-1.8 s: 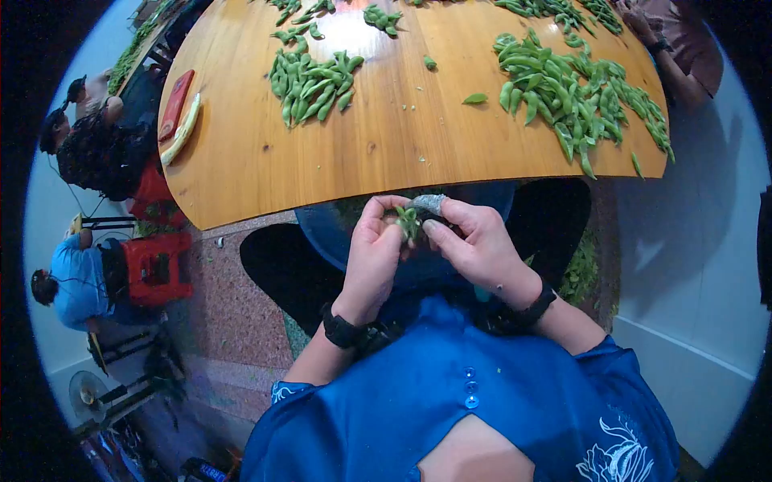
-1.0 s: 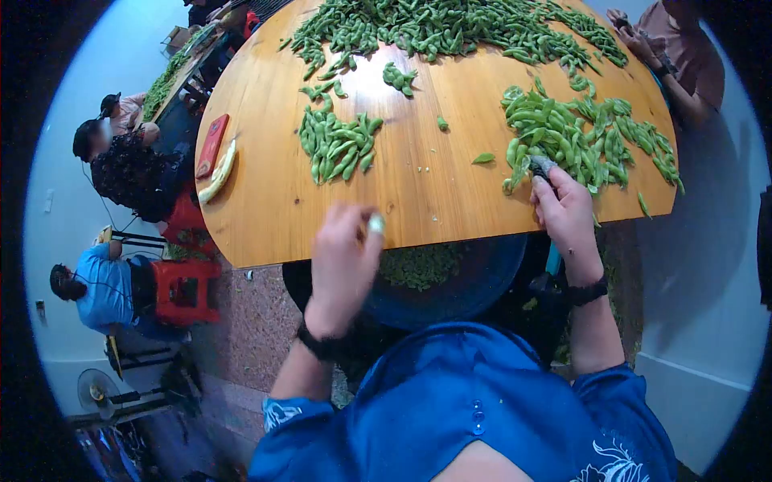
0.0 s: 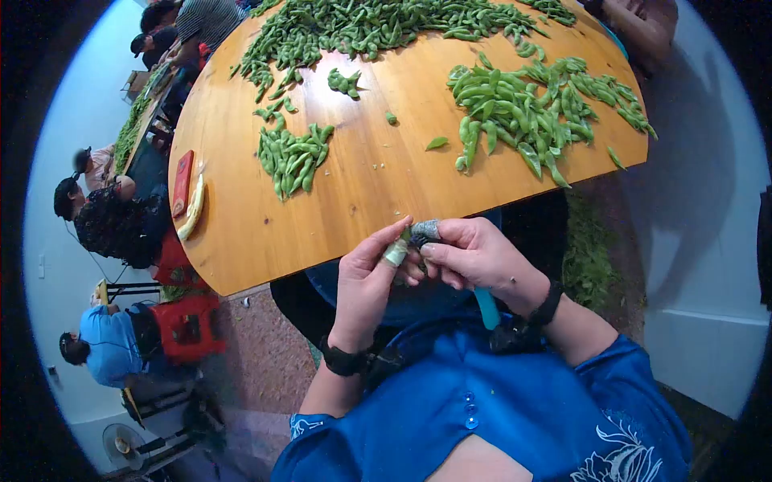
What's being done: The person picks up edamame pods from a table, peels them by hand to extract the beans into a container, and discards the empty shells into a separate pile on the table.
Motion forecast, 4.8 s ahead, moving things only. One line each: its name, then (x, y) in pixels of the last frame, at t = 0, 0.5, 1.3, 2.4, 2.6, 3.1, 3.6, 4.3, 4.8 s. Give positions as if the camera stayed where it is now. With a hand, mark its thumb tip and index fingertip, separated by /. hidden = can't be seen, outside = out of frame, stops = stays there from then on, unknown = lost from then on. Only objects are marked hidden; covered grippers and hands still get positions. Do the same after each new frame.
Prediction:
small knife with turquoise handle: (484, 301) (494, 320) hidden hidden (552, 241) (520, 258) (481, 278) (497, 307) (488, 309)
green edamame pod: (407, 236) (427, 262) (414, 272) (469, 148) stops
green edamame pod: hidden hidden hidden hidden hidden hidden (396, 199) (420, 245) (415, 254)
left hand: (401, 248)/(408, 222) (413, 270)/(421, 228) (411, 274)/(425, 254) (433, 245)/(438, 229) (406, 286)/(411, 268) (293, 153)/(297, 145) (389, 216)/(390, 183) (422, 261)/(418, 229) (408, 264)/(417, 239)
right hand: (425, 248)/(417, 260) (440, 269)/(428, 263) (436, 283)/(427, 275) (492, 157)/(487, 149) (493, 156)/(495, 155) (487, 176)/(486, 168) (420, 217)/(408, 220) (436, 254)/(419, 247) (437, 258)/(433, 267)

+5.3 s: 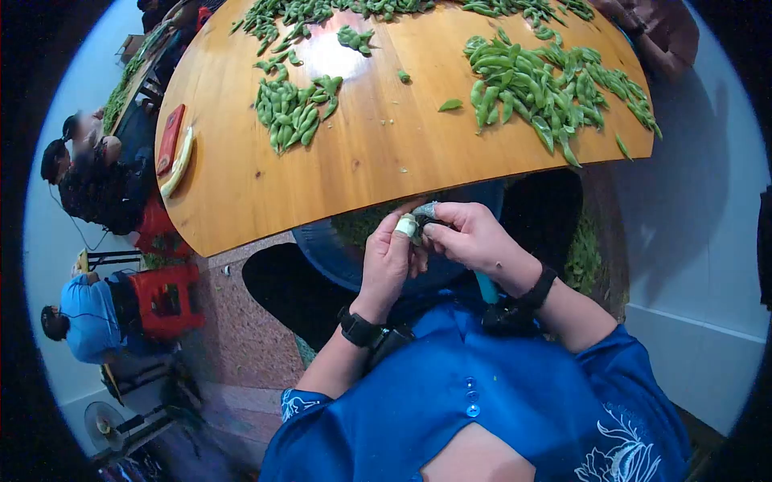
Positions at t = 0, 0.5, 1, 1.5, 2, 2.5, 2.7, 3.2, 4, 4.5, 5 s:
small knife with turquoise handle: (485, 283) (474, 288) (472, 286) (463, 290) (504, 253) (537, 214) (524, 224) (492, 237) (501, 289) (501, 297) (491, 286)
green edamame pod: (417, 227) (408, 218) (407, 216) (408, 217) (450, 178) (493, 138) stops
green edamame pod: hidden hidden hidden hidden hidden hidden hidden (296, 121) (426, 210) (435, 229) (427, 218)
left hand: (406, 219)/(422, 209) (400, 226)/(418, 214) (398, 222)/(406, 219) (397, 219)/(408, 213) (385, 238)/(390, 231) (301, 134)/(297, 125) (307, 133)/(298, 125) (296, 136)/(292, 114) (418, 232)/(422, 186) (430, 244)/(433, 208) (417, 218)/(428, 206)
right hand: (428, 232)/(415, 230) (424, 227)/(409, 219) (433, 216)/(429, 224) (421, 228)/(415, 233) (476, 173)/(463, 156) (516, 138)/(504, 123) (489, 150)/(479, 130) (436, 162)/(423, 147) (443, 226)/(427, 230) (456, 234)/(447, 245) (438, 226)/(433, 225)

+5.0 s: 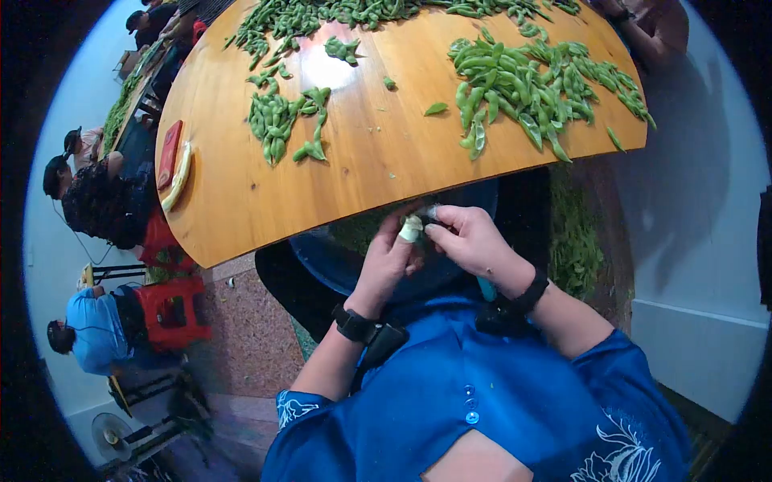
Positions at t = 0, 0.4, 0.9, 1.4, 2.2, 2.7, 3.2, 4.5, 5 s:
small knife with turquoise handle: (485, 287) (469, 286) (474, 289) (547, 192) (469, 254) (477, 261) (485, 268) (475, 273) (482, 275)
green edamame pod: (417, 222) (409, 221) (408, 228) (511, 116) (517, 134) stops
green edamame pod: (303, 152) (303, 152) (303, 152) (303, 152) (383, 166) (370, 191) (387, 198) (397, 207) (385, 211)
left hand: (407, 223)/(418, 210) (399, 227)/(415, 224) (400, 230)/(413, 229) (353, 246)/(358, 226) (378, 182)/(376, 162) (369, 183)/(377, 174) (389, 214)/(380, 167) (403, 226)/(399, 202) (392, 222)/(396, 203)
right hand: (429, 229)/(424, 228) (416, 228)/(409, 225) (418, 236)/(409, 227) (526, 109)/(520, 96) (407, 200)/(393, 196) (416, 204)/(405, 189) (414, 213)/(407, 217) (419, 211)/(404, 204) (428, 210)/(418, 217)

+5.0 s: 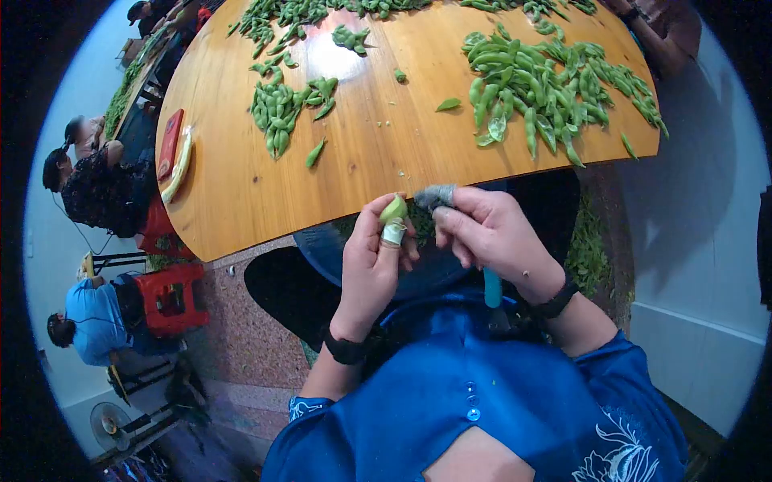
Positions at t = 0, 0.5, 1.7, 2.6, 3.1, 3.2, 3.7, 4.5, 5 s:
small knife with turquoise handle: (491, 283) (497, 287) (492, 286) (532, 223) (512, 248) (508, 254) (480, 286) (485, 290) (509, 258)
green edamame pod: (393, 211) (408, 223) (405, 212) (483, 123) (504, 107) stops
green edamame pod: (315, 153) (315, 153) (315, 153) (315, 153) (319, 156) (362, 167) (379, 192) (413, 219) (412, 221)
left hand: (400, 223)/(405, 203) (412, 231)/(417, 197) (395, 212)/(415, 200) (395, 248)/(394, 233) (315, 168)/(316, 156) (350, 182)/(349, 164) (386, 208)/(383, 184) (404, 234)/(413, 195) (402, 220)/(410, 212)
right hand: (439, 213)/(428, 220) (439, 229)/(435, 246) (438, 226)/(427, 233) (505, 141)/(494, 128) (490, 163)/(478, 141) (450, 171)/(439, 152) (421, 215)/(413, 216) (428, 228)/(420, 237) (435, 232)/(420, 225)

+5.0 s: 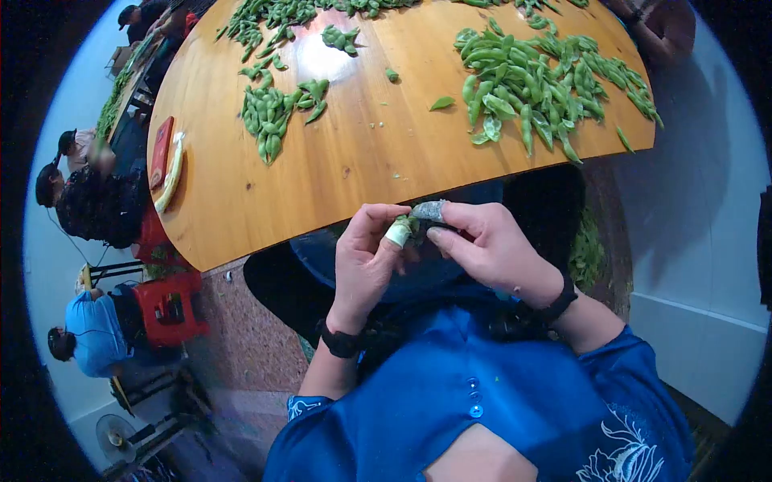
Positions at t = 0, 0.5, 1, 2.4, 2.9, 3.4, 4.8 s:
small knife with turquoise handle: (510, 258) (530, 226) (547, 198) (474, 252) (466, 248) (503, 224) (496, 271)
green edamame pod: (410, 224) (423, 205) (497, 127) (486, 126) (486, 126) hidden hidden
green edamame pod: hidden hidden (303, 91) (391, 176) (376, 173) (441, 132) (514, 138)
green edamame pod: hidden hidden hidden (321, 132) (321, 132) (321, 132) (405, 193)
left hand: (400, 223)/(407, 214) (385, 239)/(404, 225) (312, 89)/(305, 89) (389, 189)/(392, 152) (368, 184)/(384, 155) (380, 225)/(392, 208) (393, 207)/(403, 177)
right hand: (433, 234)/(418, 227) (450, 212)/(435, 197) (518, 117)/(507, 114) (406, 184)/(401, 200) (399, 179)/(391, 190) (461, 139)/(443, 127) (432, 200)/(422, 215)

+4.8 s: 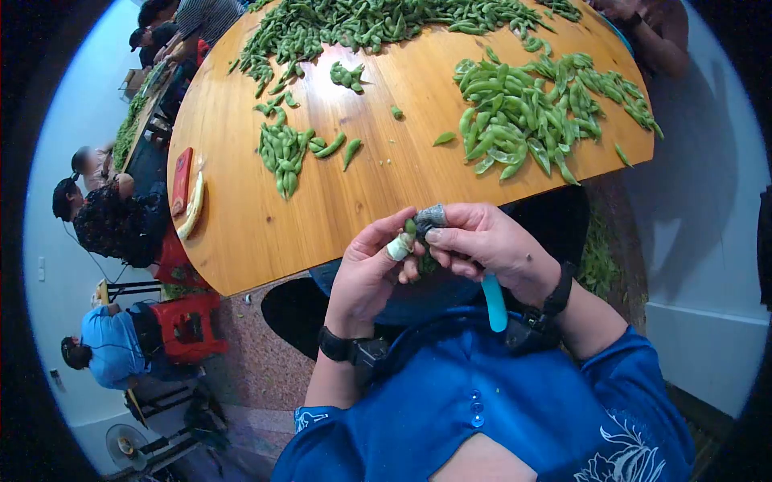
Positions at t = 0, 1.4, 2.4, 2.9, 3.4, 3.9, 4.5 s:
small knife with turquoise handle: (492, 296) (502, 303) hidden hidden (475, 288) (470, 296) (529, 225)
green edamame pod: (410, 228) (407, 238) (404, 236) (414, 243) (409, 217) (404, 231) (495, 150)
left hand: (400, 241)/(409, 212) (387, 238)/(395, 228) (400, 234)/(413, 221) (406, 237)/(415, 220) (399, 233)/(400, 214) (410, 236)/(417, 231) (357, 175)/(349, 164)
right hand: (433, 235)/(425, 248) (444, 239)/(432, 234) (432, 261)/(429, 257) (431, 250)/(422, 241) (427, 230)/(412, 219) (428, 240)/(411, 231) (500, 151)/(491, 141)

